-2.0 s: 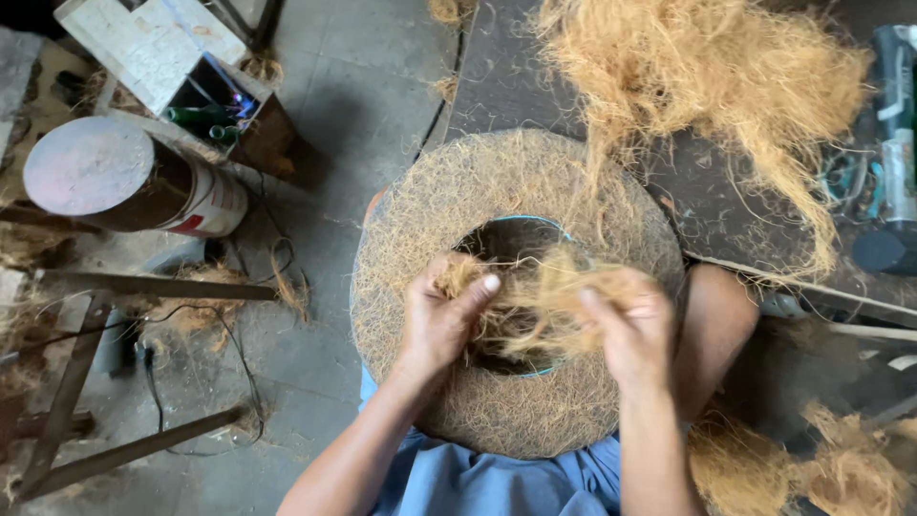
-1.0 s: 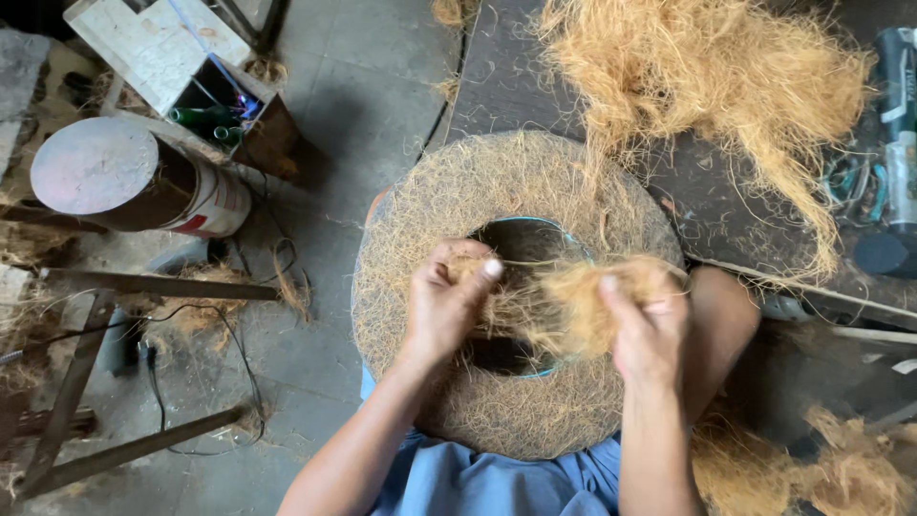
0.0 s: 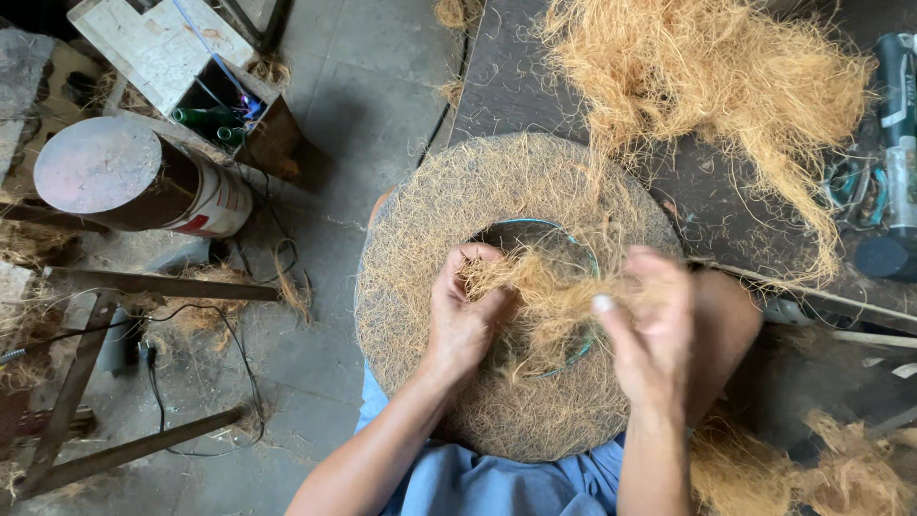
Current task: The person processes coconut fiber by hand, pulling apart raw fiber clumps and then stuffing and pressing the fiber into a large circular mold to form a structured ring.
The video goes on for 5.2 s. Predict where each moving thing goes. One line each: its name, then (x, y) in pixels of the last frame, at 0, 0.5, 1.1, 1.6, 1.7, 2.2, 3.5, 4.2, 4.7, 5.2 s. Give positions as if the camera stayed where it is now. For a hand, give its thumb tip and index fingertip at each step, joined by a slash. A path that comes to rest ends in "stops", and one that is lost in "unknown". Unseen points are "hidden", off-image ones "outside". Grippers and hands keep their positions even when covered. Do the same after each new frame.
small coconut fiber clump: (547, 301) (538, 308) (528, 288) (535, 329) (527, 324) (523, 310) (529, 269) (538, 263) (524, 267) (538, 276)
small coconut fiber tuft: hidden hidden hidden (753, 222) (814, 252) (405, 119) (350, 235) stops
left hand: (502, 293)/(494, 256) (493, 288)/(504, 268) (541, 318)/(530, 248) (525, 324)/(549, 312) (527, 307)/(535, 297) (491, 273)/(493, 279) (522, 282)/(503, 236) (524, 290)/(491, 228) (492, 284)/(457, 220) (508, 304)/(497, 246)
right hand: (599, 299)/(632, 268) (717, 339)/(735, 327) (568, 290)/(560, 291) (765, 242)/(765, 237) (836, 296)/(826, 275) (519, 100)/(512, 61) (545, 283)/(553, 265) (569, 290)/(582, 258) (568, 317)/(574, 280) (538, 292)/(546, 268)

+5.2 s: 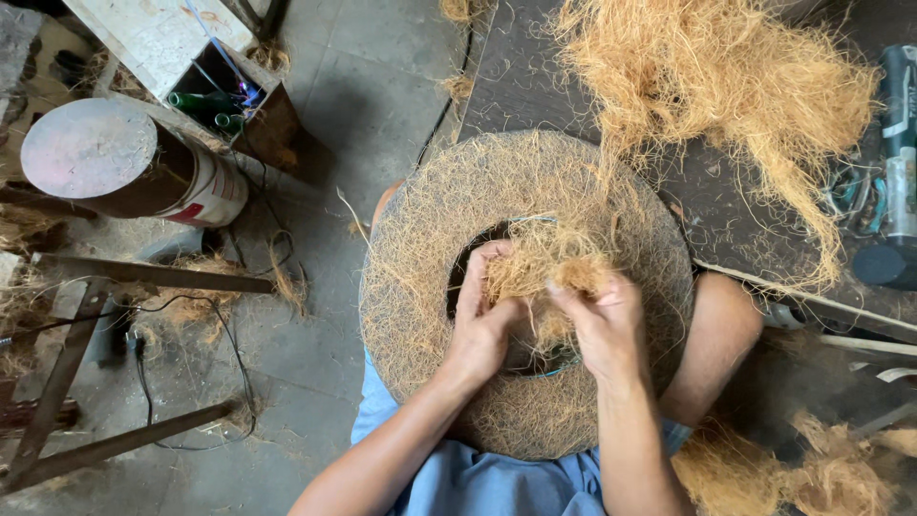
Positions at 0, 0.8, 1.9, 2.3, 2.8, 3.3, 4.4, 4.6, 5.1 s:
small coconut fiber clump: (547, 272) (563, 275) (669, 315) (565, 297) (626, 293) (603, 283) (589, 266) (571, 277) (555, 277)
thin coconut husk scrap: hidden hidden hidden hidden (367, 152) (371, 190) stops
left hand: (517, 301)/(508, 242) (537, 276)/(548, 282) (438, 213)/(447, 221) (530, 277)/(522, 254) (344, 141)/(338, 133) (559, 301)/(547, 271) (509, 274)/(492, 236) (538, 283)/(527, 271) (540, 298)/(530, 292)
right hand: (547, 289)/(556, 265) (531, 309)/(557, 246) (638, 332)/(656, 288) (543, 309)/(561, 253) (608, 304)/(615, 285) (583, 279)/(607, 259) (576, 290)/(601, 248) (548, 311)/(553, 294) (549, 294)/(558, 274)

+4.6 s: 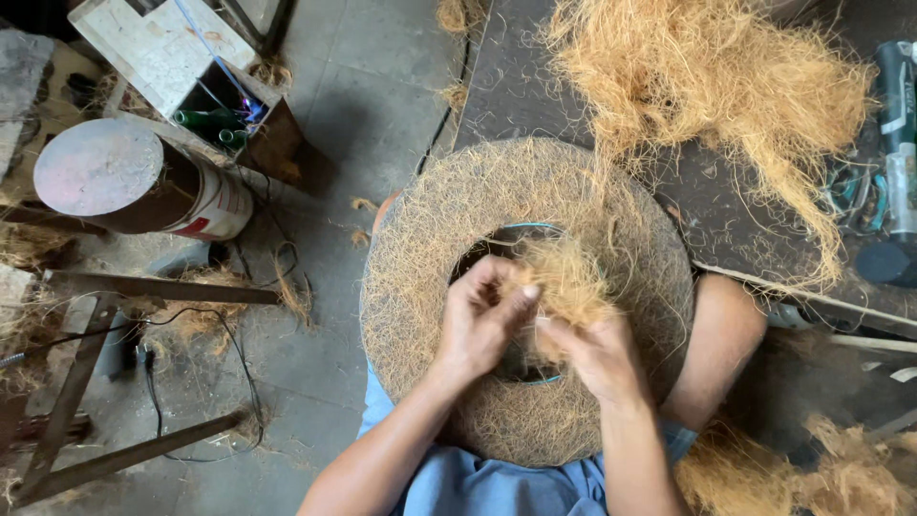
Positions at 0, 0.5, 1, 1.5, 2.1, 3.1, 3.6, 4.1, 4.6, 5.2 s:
small coconut fiber clump: (566, 284) (549, 284) (555, 289) (537, 319) (604, 297) (552, 295) (526, 296) (524, 291) (542, 298) (553, 300)
wispy coconut fiber scrap: hidden hidden hidden hidden (332, 112) (377, 187) stops
left hand: (532, 291)/(522, 279) (535, 305)/(525, 300) (530, 296)/(536, 296) (516, 289)/(512, 290) (326, 127)/(272, 92) (542, 328)/(530, 266) (485, 291)/(472, 266) (495, 304)/(490, 262) (505, 306)/(483, 265) (524, 298)/(507, 261)
right hand: (545, 318)/(549, 301) (544, 302)/(552, 281) (524, 317)/(535, 275) (544, 333)/(537, 310) (603, 314)/(605, 283) (539, 308)/(547, 287) (601, 291)/(607, 273) (591, 286)/(593, 275) (593, 285)/(595, 282) (574, 301)/(589, 279)

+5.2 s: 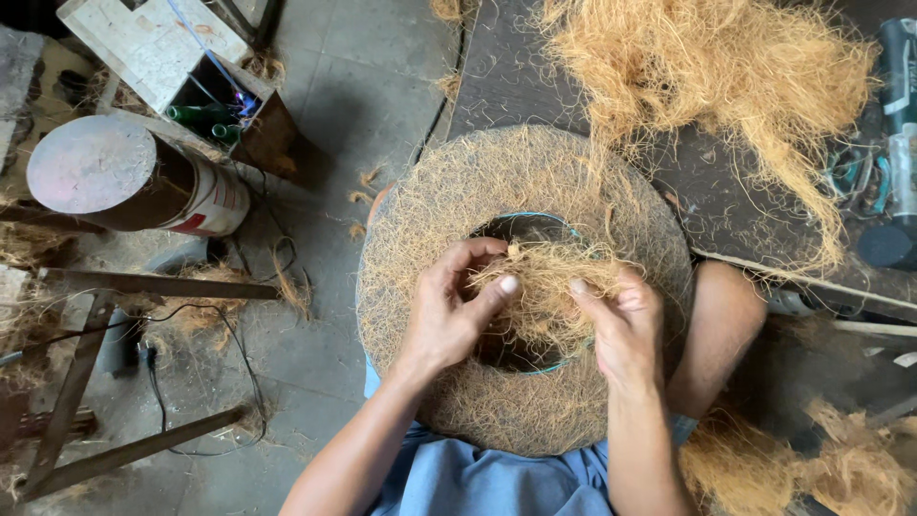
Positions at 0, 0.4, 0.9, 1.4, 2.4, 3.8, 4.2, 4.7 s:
small coconut fiber clump: (552, 290) (559, 292) (563, 261) (678, 277) hidden hidden hidden hidden
large coconut fiber clump: hidden hidden hidden hidden hidden (776, 319) (523, 281) (533, 307)
left hand: (522, 287)/(504, 250) (534, 274)/(525, 259) (547, 290)/(521, 235) (624, 348)/(626, 277) (692, 188)/(718, 115) (641, 81)/(744, 1) (488, 270)/(483, 235) (498, 270)/(506, 269)
right hand: (574, 291)/(589, 268) (543, 306)/(549, 277) (558, 315)/(572, 266) (699, 302)/(714, 274) (776, 119)/(885, 15) (841, 387)/(891, 355) (561, 287)/(562, 275) (573, 291)/(567, 283)

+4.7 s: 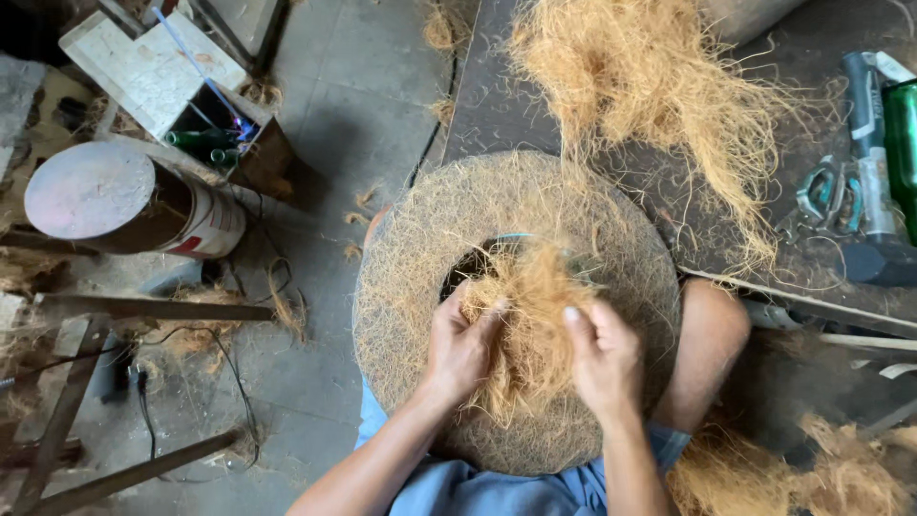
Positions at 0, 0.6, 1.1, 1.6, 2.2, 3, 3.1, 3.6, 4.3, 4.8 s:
large coconut fiber clump: (526, 327) (521, 310) (513, 312) (525, 311) (516, 322) (509, 316) (495, 316) (535, 314) (511, 307) (508, 287)
left hand: (491, 291)/(499, 289) (520, 316)/(499, 278) (520, 309)/(502, 272) (532, 305)/(516, 264) (508, 325)/(495, 282) (478, 287)/(456, 261) (501, 288)/(486, 272) (500, 293)/(497, 267) (509, 291)/(507, 272) (487, 250)/(475, 249)
right hand: (565, 310)/(558, 302) (568, 312)/(566, 304) (539, 307)/(537, 296) (569, 293)/(563, 288) (588, 300)/(584, 292) (612, 315)/(610, 278) (530, 345)/(544, 284) (583, 309)/(584, 292) (532, 315)/(539, 285) (531, 323)/(544, 275)

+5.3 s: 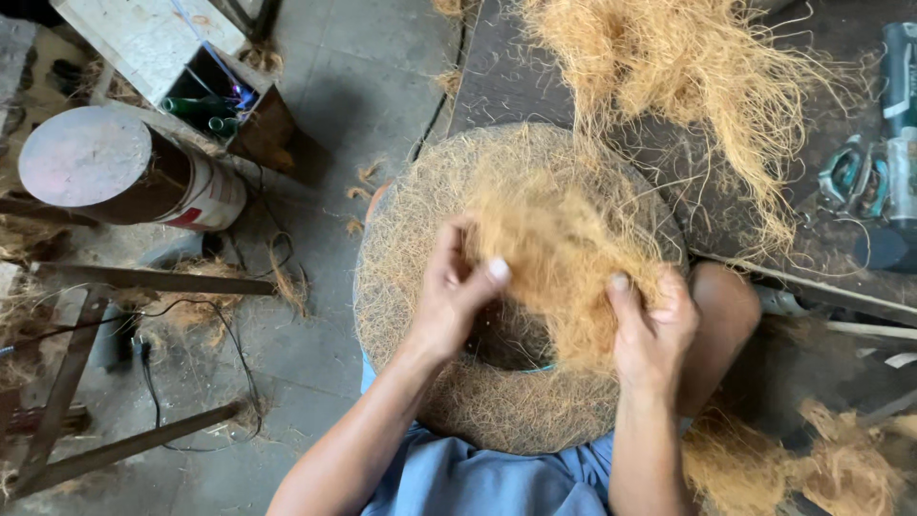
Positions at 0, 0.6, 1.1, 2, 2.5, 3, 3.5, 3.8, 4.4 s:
large coconut fiber clump: (559, 265) (550, 285) (564, 298) (578, 279) (569, 286) (586, 282) (557, 280) (557, 258) (568, 286)
left hand: (511, 270)/(487, 214) (483, 298)/(458, 250) (495, 300)/(469, 268) (462, 282)/(453, 253) (479, 303)/(465, 267) (493, 289)/(474, 264) (485, 290)/(468, 264) (525, 333)/(509, 276) (522, 276)/(530, 259)
right hand: (607, 285)/(615, 270) (651, 286)/(643, 279) (607, 302)/(633, 280) (604, 294)/(624, 262) (614, 291)/(634, 262) (673, 303)/(737, 271) (530, 319)/(531, 305) (552, 317)/(551, 302) (699, 335)/(694, 327)

